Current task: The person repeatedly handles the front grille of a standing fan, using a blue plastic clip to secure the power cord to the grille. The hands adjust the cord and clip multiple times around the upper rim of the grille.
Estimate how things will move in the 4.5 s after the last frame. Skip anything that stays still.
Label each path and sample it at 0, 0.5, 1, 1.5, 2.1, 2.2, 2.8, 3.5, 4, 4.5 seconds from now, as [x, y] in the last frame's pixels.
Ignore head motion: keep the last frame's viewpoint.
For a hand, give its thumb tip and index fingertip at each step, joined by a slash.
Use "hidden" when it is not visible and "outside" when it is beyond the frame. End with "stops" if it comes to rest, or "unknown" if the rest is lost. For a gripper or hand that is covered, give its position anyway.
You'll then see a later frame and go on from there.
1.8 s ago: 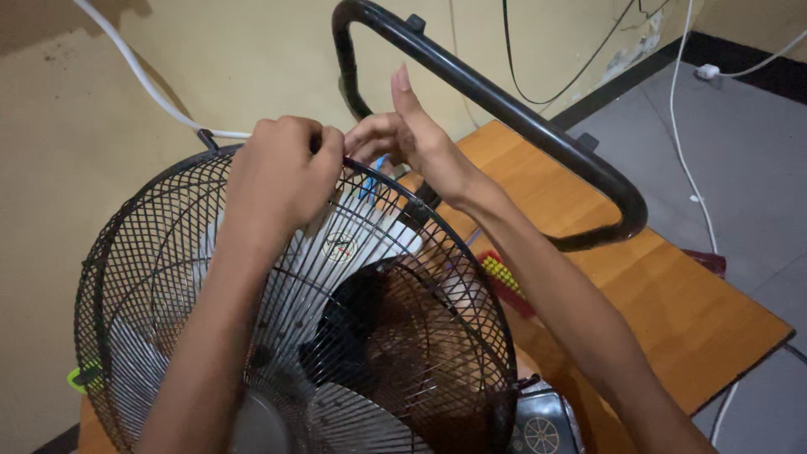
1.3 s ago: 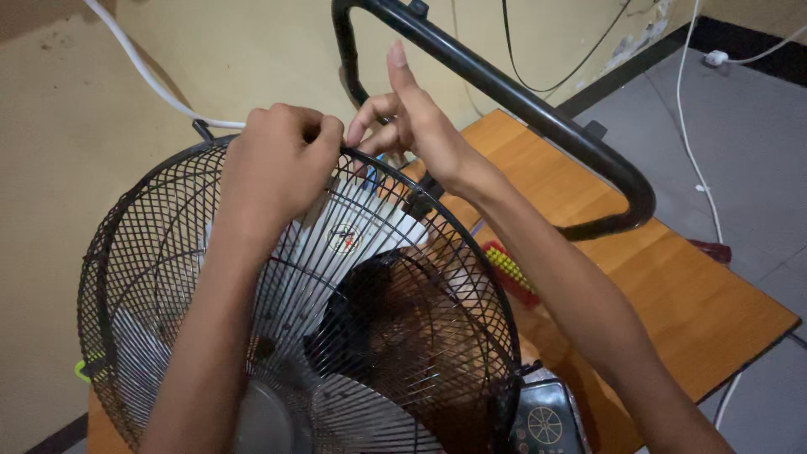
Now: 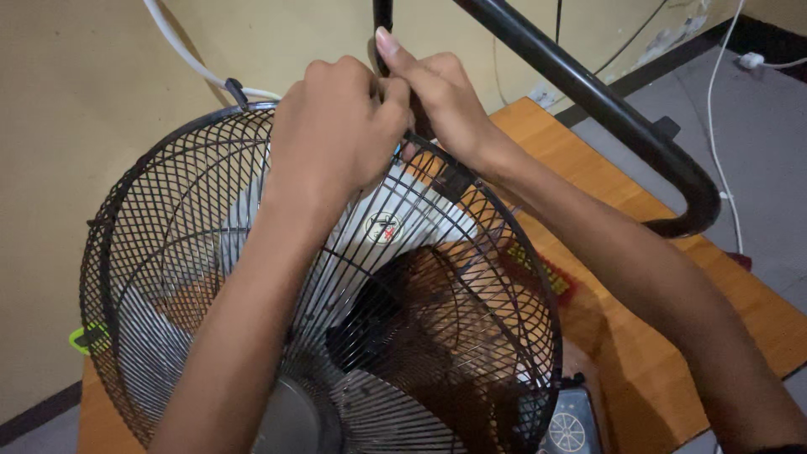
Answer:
black wire fan grille: [315, 330] [315, 330] [318, 332] [313, 361] [326, 353] [325, 356] [325, 343] stops
left hand: [400, 83]/[383, 116] [391, 90]/[374, 110] [392, 94]/[378, 112] [160, 105]/[169, 144] [156, 120]/[180, 173] [153, 117]/[179, 169] [139, 117]/[170, 169] [147, 120]/[173, 176] [140, 127]/[162, 151] [146, 139]/[168, 168]
right hand: [394, 40]/[402, 116] [419, 50]/[437, 123] [432, 85]/[449, 134] [203, 18]/[254, 41] [123, 76]/[192, 129] [120, 75]/[196, 144] [80, 72]/[172, 135] [89, 59]/[175, 133] [81, 103]/[173, 130] [136, 127]/[178, 123]

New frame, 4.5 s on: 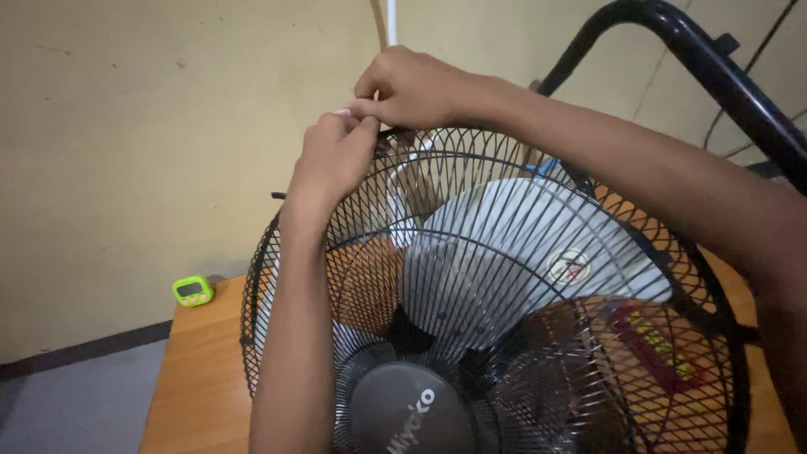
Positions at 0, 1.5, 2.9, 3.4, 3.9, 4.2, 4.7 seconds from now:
black wire fan grille: [469, 356] [462, 358] [462, 332] [452, 337] [458, 338] stops
left hand: [366, 120]/[363, 150] [362, 121]/[364, 133] [225, 282]/[250, 288] [221, 284]/[240, 294] stops
right hand: [358, 108]/[386, 113] [387, 124]/[404, 114] [265, 187]/[283, 175] [274, 178]/[300, 158] [296, 165]/[278, 161] [264, 186]/[282, 164] [268, 188]/[276, 181]

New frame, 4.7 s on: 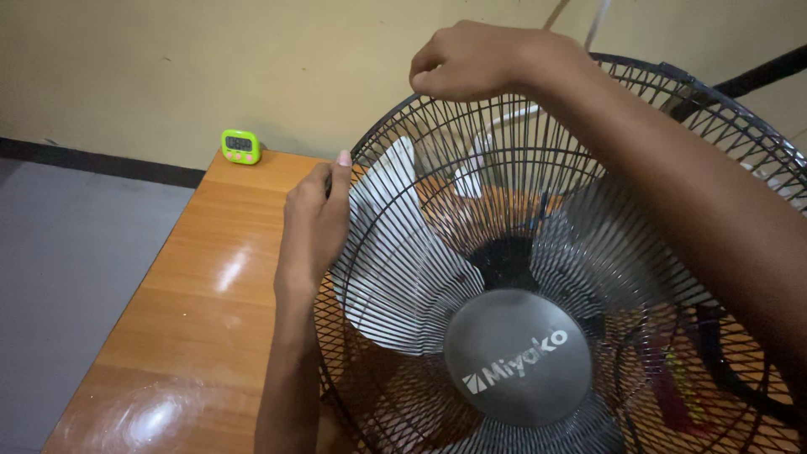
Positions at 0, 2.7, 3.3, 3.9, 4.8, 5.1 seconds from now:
black wire fan grille: [537, 313] [509, 302] [535, 303] [528, 310] [525, 311] [532, 313]
left hand: [343, 154]/[341, 184] [353, 167]/[328, 134] [327, 165]/[330, 193] stops

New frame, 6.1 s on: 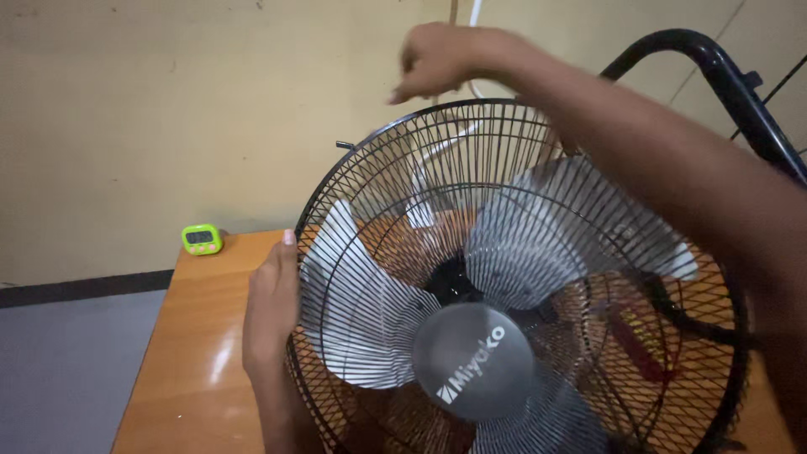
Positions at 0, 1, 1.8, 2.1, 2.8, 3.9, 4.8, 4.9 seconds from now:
black wire fan grille: [502, 325] [487, 321] [497, 324] [500, 324] [499, 321] [499, 325] [503, 307] [508, 306]
left hand: [286, 233]/[294, 255] [484, 80]/[459, 94] [483, 83]/[459, 93] [484, 84]/[458, 93] [484, 82]/[458, 93] [485, 83]/[458, 92] [568, 58]/[536, 61] [660, 94]/[620, 92]
right hand: [391, 99]/[421, 89] [493, 83]/[505, 108] [509, 79]/[534, 85] [514, 77]/[552, 71] [524, 87]/[546, 98] [536, 89]/[541, 93] [707, 218]/[680, 187] [709, 235]/[686, 191]

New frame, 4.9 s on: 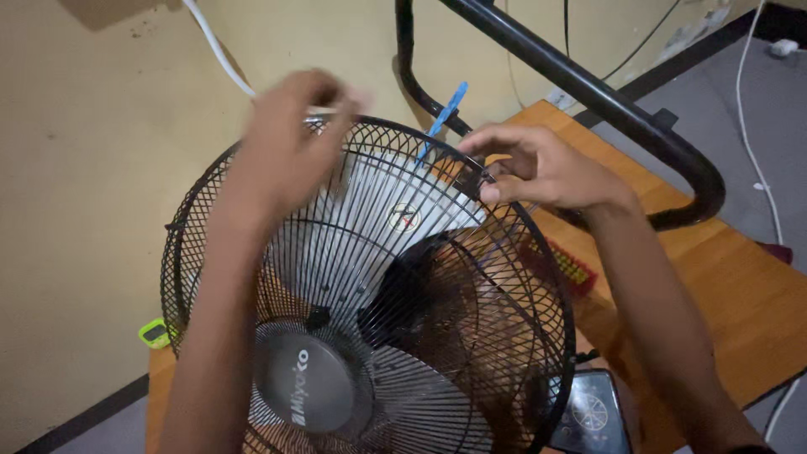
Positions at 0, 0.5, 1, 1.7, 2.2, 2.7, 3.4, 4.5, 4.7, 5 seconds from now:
black wire fan grille: [353, 323] [368, 319] [369, 319] [369, 319] [360, 308] [359, 305] [365, 312] [382, 309] [389, 308] [380, 310]
left hand: [342, 103]/[328, 105] [433, 106]/[397, 133] [441, 106]/[404, 132] [427, 114]/[399, 130] [430, 110]/[404, 117] [435, 102]/[410, 111] [199, 91]/[197, 114] [188, 179]/[203, 196] [189, 182]/[202, 207] [175, 182]/[192, 198]
right hand: [482, 194]/[458, 157] [500, 205]/[477, 165] [507, 208]/[479, 168] [521, 187]/[529, 169] [530, 207]/[507, 168] [527, 208]/[490, 174] [523, 210]/[500, 179] [540, 182]/[529, 149] [526, 170]/[551, 134] [366, 138]/[365, 101]

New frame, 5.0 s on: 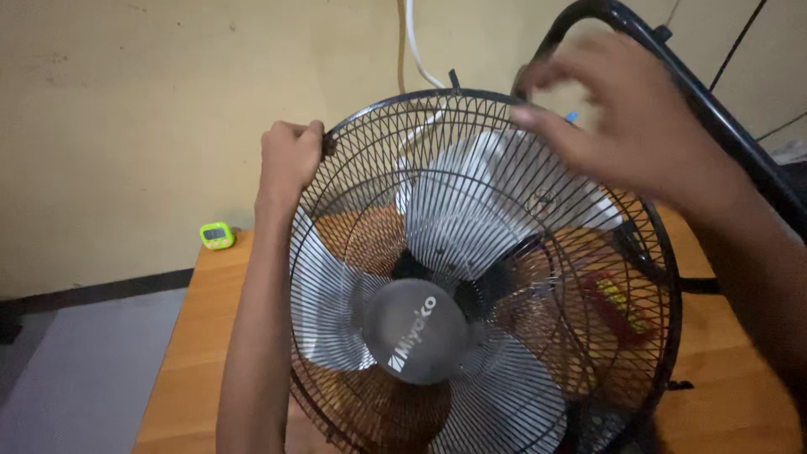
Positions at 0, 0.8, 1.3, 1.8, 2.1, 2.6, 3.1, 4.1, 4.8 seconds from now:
black wire fan grille: [459, 298] [443, 306] [444, 306] [447, 304] [435, 314] [445, 308] [447, 302] [462, 310] [448, 301]
left hand: [317, 123]/[321, 143] [412, 90]/[397, 111] [407, 91]/[396, 103] [275, 158]/[270, 171] [242, 227]/[261, 230] [244, 263]/[259, 250] [248, 280]/[258, 262] [248, 275]/[255, 265] [422, 74]/[410, 81]
right hand: [536, 129]/[545, 95] [479, 107]/[472, 106] [483, 100]/[470, 101] [470, 91]/[459, 76] [333, 131]/[330, 108] [277, 181]/[284, 177] [277, 164]/[285, 148] [284, 144]/[300, 124] [469, 98]/[464, 94]

